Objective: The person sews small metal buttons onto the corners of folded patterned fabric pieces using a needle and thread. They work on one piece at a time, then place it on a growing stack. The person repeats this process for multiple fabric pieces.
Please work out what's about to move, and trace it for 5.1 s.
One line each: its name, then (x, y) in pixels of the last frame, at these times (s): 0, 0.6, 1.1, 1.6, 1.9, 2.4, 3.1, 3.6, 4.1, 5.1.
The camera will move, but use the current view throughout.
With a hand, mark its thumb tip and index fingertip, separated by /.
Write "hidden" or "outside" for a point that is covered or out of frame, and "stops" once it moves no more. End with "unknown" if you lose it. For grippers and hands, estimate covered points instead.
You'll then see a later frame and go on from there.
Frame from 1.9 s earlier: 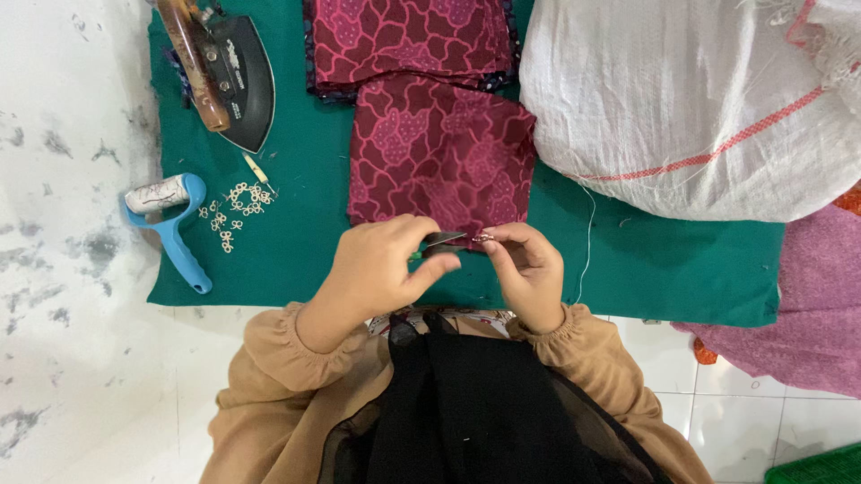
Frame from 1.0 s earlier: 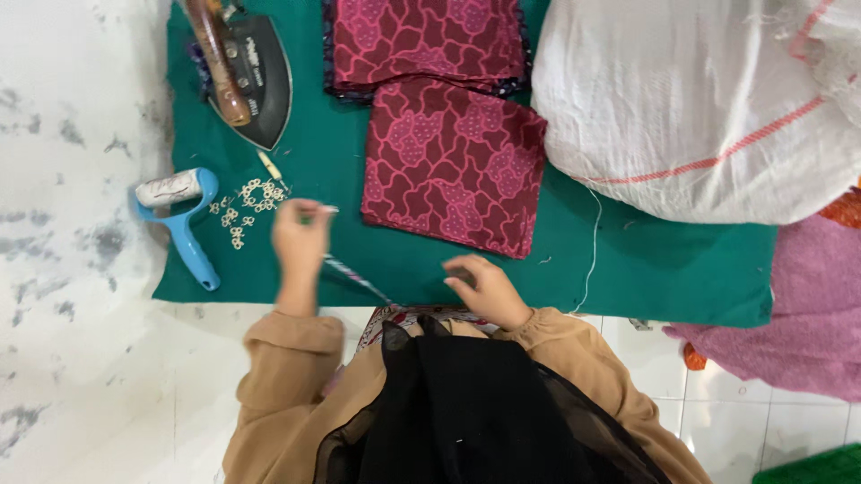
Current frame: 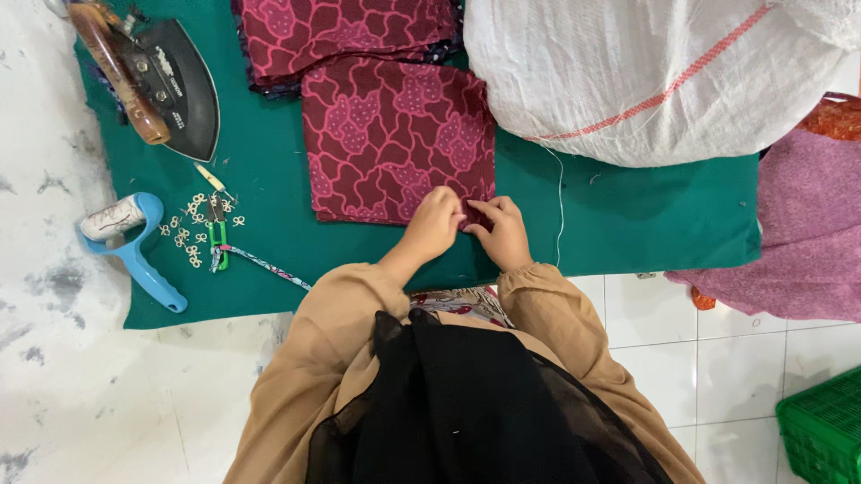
folded maroon and pink patterned fabric: (398, 142) (398, 143) (397, 144) (398, 148) (399, 147) (400, 146) (405, 148) (410, 175) (408, 177) outside
left hand: (471, 208)/(465, 203) (461, 226)/(461, 205) (465, 222)/(461, 204) (447, 186)/(445, 184) (456, 203)/(447, 194) (451, 249)/(437, 244) (342, 76)/(317, 76) (334, 166)/(340, 146) (333, 170)/(341, 148) outside
right hand: (459, 224)/(462, 191) (465, 218)/(466, 208) (462, 211)/(459, 204) (450, 187)/(450, 184) (448, 184)/(447, 181) (446, 185)/(444, 182) (455, 102)/(450, 50) (487, 133)/(481, 118) (456, 119)/(442, 101) outside

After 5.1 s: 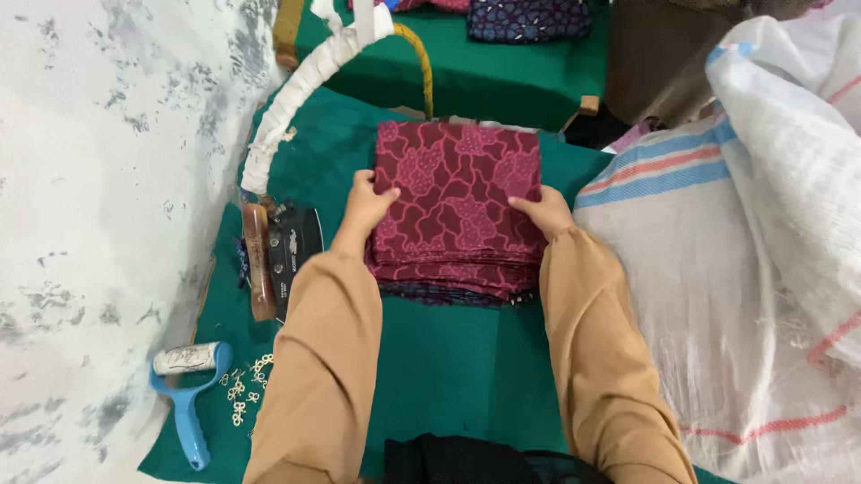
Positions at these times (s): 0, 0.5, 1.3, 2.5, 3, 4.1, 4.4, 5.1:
green thread snips with patterned cord: (271, 399) (271, 399) (279, 386) outside hidden hidden hidden hidden
folded maroon and pink patterned fabric: (457, 191) (459, 205) (449, 231) stops
left hand: (413, 170)/(379, 142) (418, 194)/(374, 142) (309, 378)/(276, 367) (296, 446)/(291, 441) (321, 408)/(305, 390) (402, 321)/(389, 283) outside/(582, 467) (474, 475)/(486, 462)
right hand: (490, 183)/(499, 165) (496, 210)/(534, 173) (496, 349)/(518, 305) (574, 400)/(578, 376) (302, 321)/(276, 284) (410, 424)/(409, 376) outside outside

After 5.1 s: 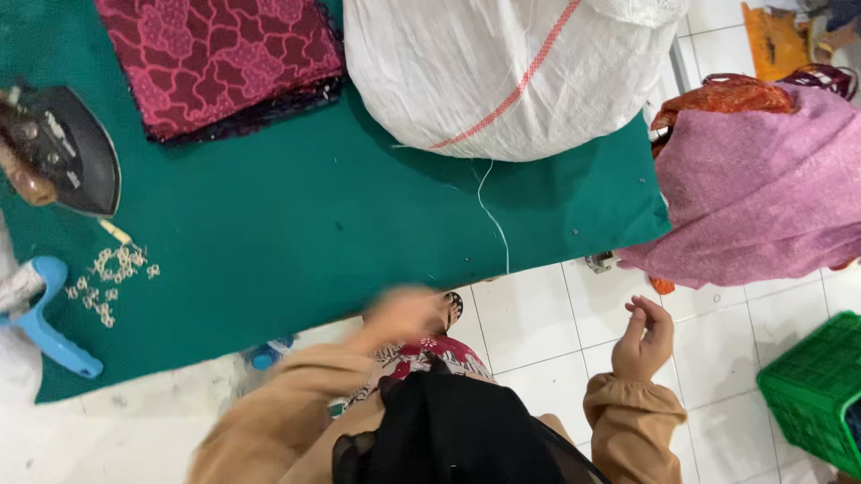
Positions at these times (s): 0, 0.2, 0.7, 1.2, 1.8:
left hand: (406, 300)/(413, 286) (337, 194)/(309, 174) (366, 112)/(322, 74) (467, 331)/(480, 323) (582, 315)/(590, 273)
right hand: (644, 302)/(644, 292) (624, 236)/(634, 215) (540, 382)/(544, 358) (650, 152)/(676, 128) (659, 290)/(691, 285)

